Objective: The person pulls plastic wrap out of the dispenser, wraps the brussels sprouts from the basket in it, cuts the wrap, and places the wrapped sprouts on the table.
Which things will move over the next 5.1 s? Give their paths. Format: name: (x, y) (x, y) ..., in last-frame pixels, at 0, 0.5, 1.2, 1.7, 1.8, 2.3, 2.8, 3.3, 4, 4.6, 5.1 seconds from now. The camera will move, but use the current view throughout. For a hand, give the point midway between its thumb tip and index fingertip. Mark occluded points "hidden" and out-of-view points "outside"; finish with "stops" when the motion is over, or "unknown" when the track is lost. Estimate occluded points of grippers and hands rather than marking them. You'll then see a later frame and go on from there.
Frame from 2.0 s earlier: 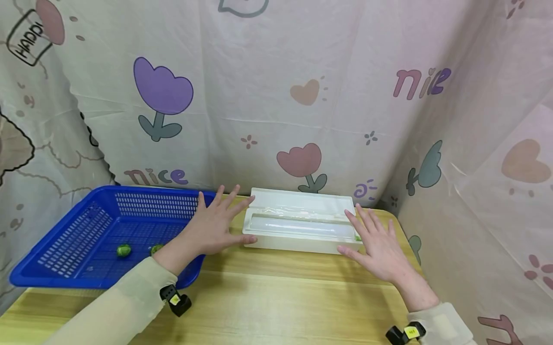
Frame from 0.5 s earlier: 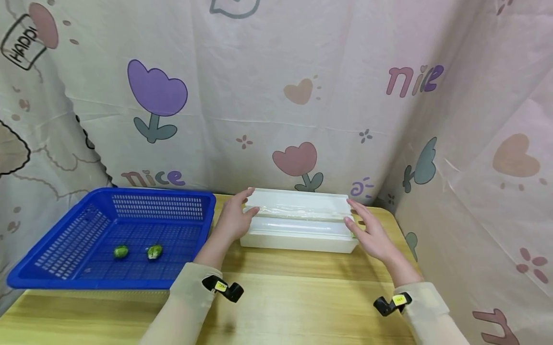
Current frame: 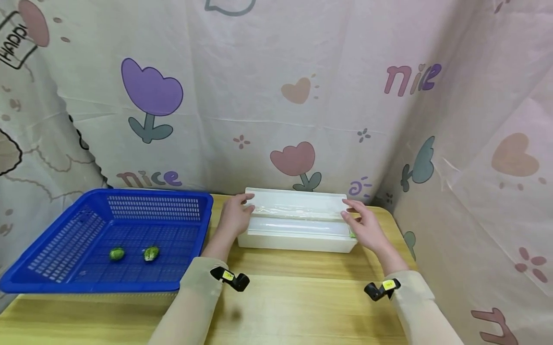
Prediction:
clear plastic wrap: (299, 213) (298, 213) (299, 214) (299, 214) (298, 214) (298, 214) (298, 214) (299, 215) (299, 210) (300, 204) (300, 198)
left hand: (248, 201) (252, 202) (251, 207) (250, 206) (250, 206) (249, 206) (249, 206) (249, 206) (247, 197) (245, 182) (245, 170)
right hand: (339, 208) (337, 208) (336, 214) (333, 212) (331, 214) (334, 214) (336, 216) (337, 220) (342, 205) (348, 194) (353, 183)

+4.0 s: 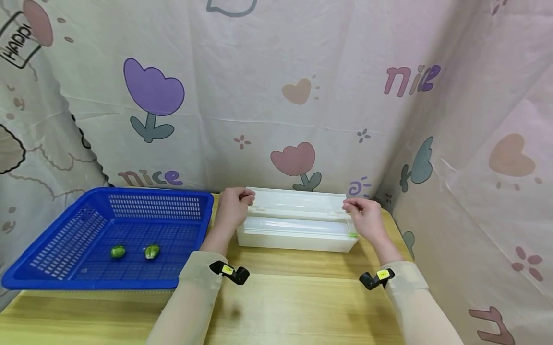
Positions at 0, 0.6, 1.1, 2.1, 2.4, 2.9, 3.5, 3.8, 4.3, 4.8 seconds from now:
clear plastic wrap: (299, 210) (299, 204) (300, 197) (302, 187) (302, 187) (303, 197) (298, 233) (296, 248) (298, 261) (296, 270)
left hand: (247, 196) (246, 181) (245, 169) (244, 152) (243, 151) (241, 168) (233, 223) (232, 248) (239, 287) (239, 308)
right hand: (341, 205) (348, 194) (353, 183) (361, 167) (363, 167) (369, 187) (360, 257) (351, 281) (347, 297) (344, 306)

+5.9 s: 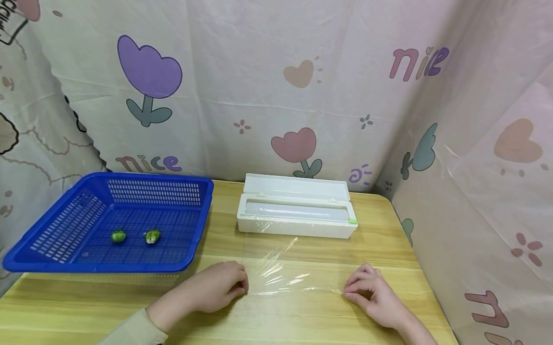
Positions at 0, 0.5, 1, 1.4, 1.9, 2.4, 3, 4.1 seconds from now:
left hand: (237, 297) (236, 300) (240, 303) (240, 297) (241, 292) (240, 293) (239, 291) (240, 265)

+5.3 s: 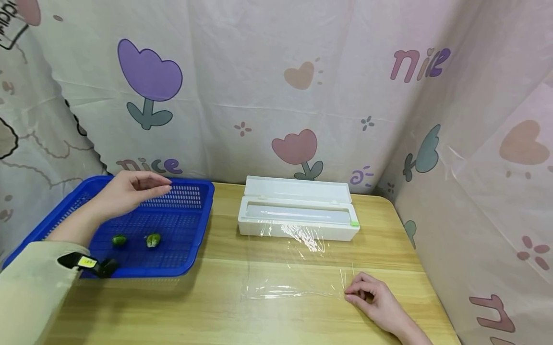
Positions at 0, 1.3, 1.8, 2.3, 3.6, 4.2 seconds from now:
green brussels sprout: (153, 241) (154, 240) (153, 242) (155, 237) (174, 225) (213, 224)
left hand: (159, 189) (146, 243) (146, 241) (150, 240) (168, 227) (207, 227)

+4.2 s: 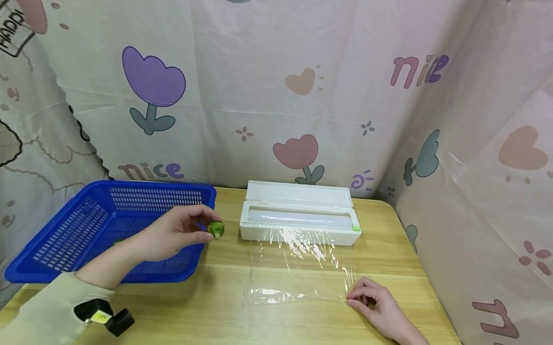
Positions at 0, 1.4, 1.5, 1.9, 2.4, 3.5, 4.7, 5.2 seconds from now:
green brussels sprout: (216, 229) (300, 258) (302, 263) (306, 273) (304, 277) stops
left hand: (209, 231) (296, 265) (299, 268) (302, 280) (301, 285) (261, 303) (253, 276) (251, 275)
right hand: (345, 306) (345, 305) (346, 305) (345, 305) (345, 305) (344, 307) (345, 282) (341, 278)

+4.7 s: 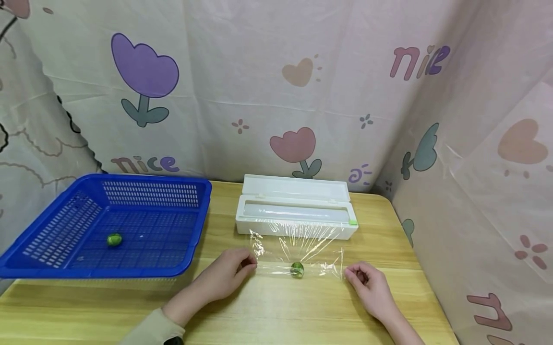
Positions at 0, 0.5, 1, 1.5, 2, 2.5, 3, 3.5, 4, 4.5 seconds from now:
green brussels sprout: (297, 269) (297, 269) (297, 269) (297, 269) (296, 272) (297, 269) (297, 265) (296, 259) (296, 255) (296, 252)
left hand: (249, 271) (247, 270) (246, 270) (259, 262) (290, 275) (292, 271) (292, 264) (292, 263) (292, 258) (291, 257)
right hand: (342, 276) (337, 273) (339, 269) (328, 267) (296, 278) (294, 276) (293, 269) (293, 262) (291, 259) (291, 255)

